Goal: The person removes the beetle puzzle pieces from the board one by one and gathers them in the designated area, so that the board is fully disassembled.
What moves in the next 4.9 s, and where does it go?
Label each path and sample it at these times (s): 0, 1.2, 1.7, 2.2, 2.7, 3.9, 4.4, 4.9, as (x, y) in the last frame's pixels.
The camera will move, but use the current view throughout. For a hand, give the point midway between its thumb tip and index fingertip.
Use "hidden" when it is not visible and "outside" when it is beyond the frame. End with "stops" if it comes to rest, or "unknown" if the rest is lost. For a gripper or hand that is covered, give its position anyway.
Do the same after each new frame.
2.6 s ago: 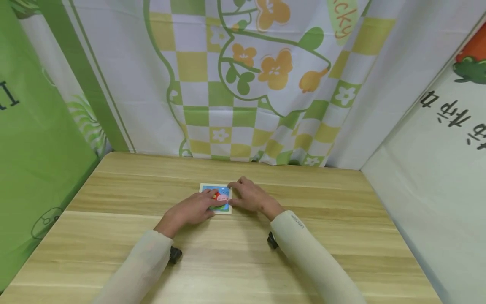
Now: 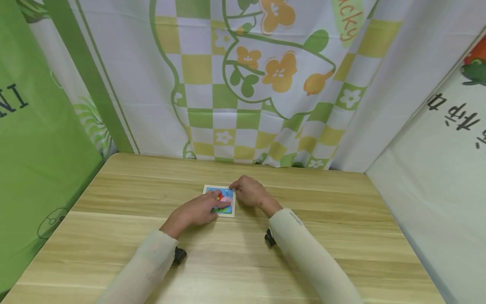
blue sky corner puzzle piece: (229, 193) (235, 191) (263, 192) (299, 195) (310, 195) stops
right hand: (237, 189) (242, 186) (270, 186) (303, 188) (314, 189) (312, 189) (290, 187) (252, 191)

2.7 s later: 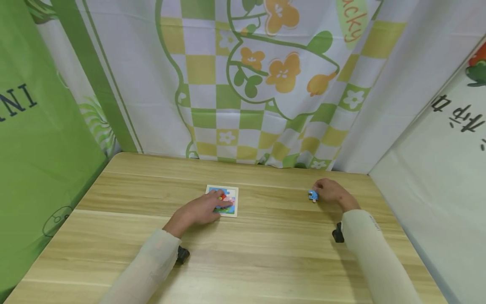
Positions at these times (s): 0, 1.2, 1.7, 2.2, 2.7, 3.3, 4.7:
right hand: (316, 189) (315, 190) (293, 188) (255, 191) (237, 193) (234, 195) (230, 187)

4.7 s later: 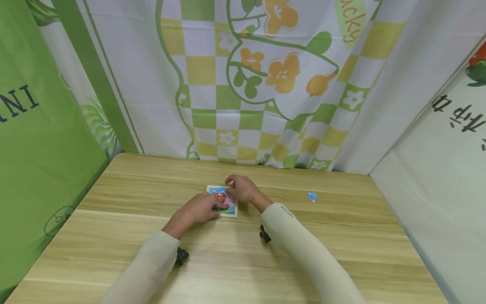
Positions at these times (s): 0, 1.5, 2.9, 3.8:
blue puzzle piece with red edge: (222, 191) (226, 189) (282, 194) (280, 192)
right hand: (230, 188) (234, 186) (289, 188) (288, 188)

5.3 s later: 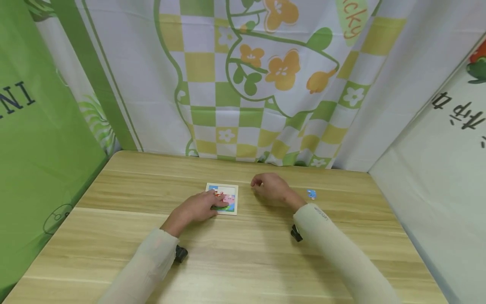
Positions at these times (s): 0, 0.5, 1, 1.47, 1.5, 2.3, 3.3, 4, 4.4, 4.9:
right hand: (256, 187) (237, 190) (230, 192) (228, 192) (228, 192) (224, 191) (221, 191) (222, 192) (221, 191) (228, 188)

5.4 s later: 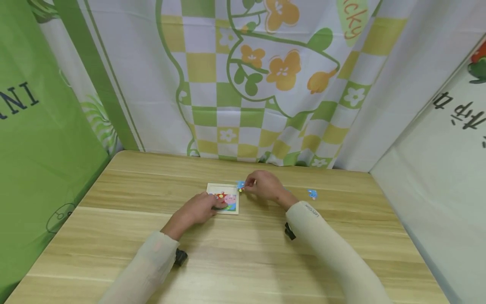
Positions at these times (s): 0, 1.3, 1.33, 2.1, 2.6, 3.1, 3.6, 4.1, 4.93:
blue puzzle piece with yellow and red tabs: (241, 186) (258, 188) stops
right hand: (248, 189) (266, 191) (266, 191) (262, 188) (246, 196) (241, 199) stops

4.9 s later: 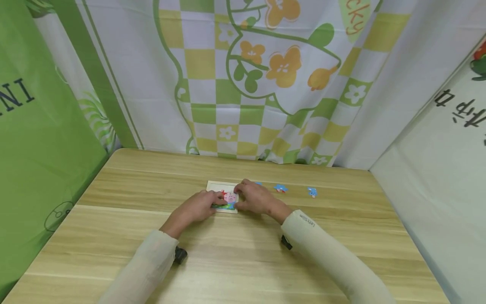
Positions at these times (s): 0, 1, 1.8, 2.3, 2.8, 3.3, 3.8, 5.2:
pink puzzle piece: (232, 198) (231, 197) (231, 197) (231, 195) (242, 195) (268, 199) (296, 203) (314, 205)
right hand: (238, 199) (237, 196) (239, 193) (241, 190) (251, 191) (276, 194) (303, 198) (319, 201)

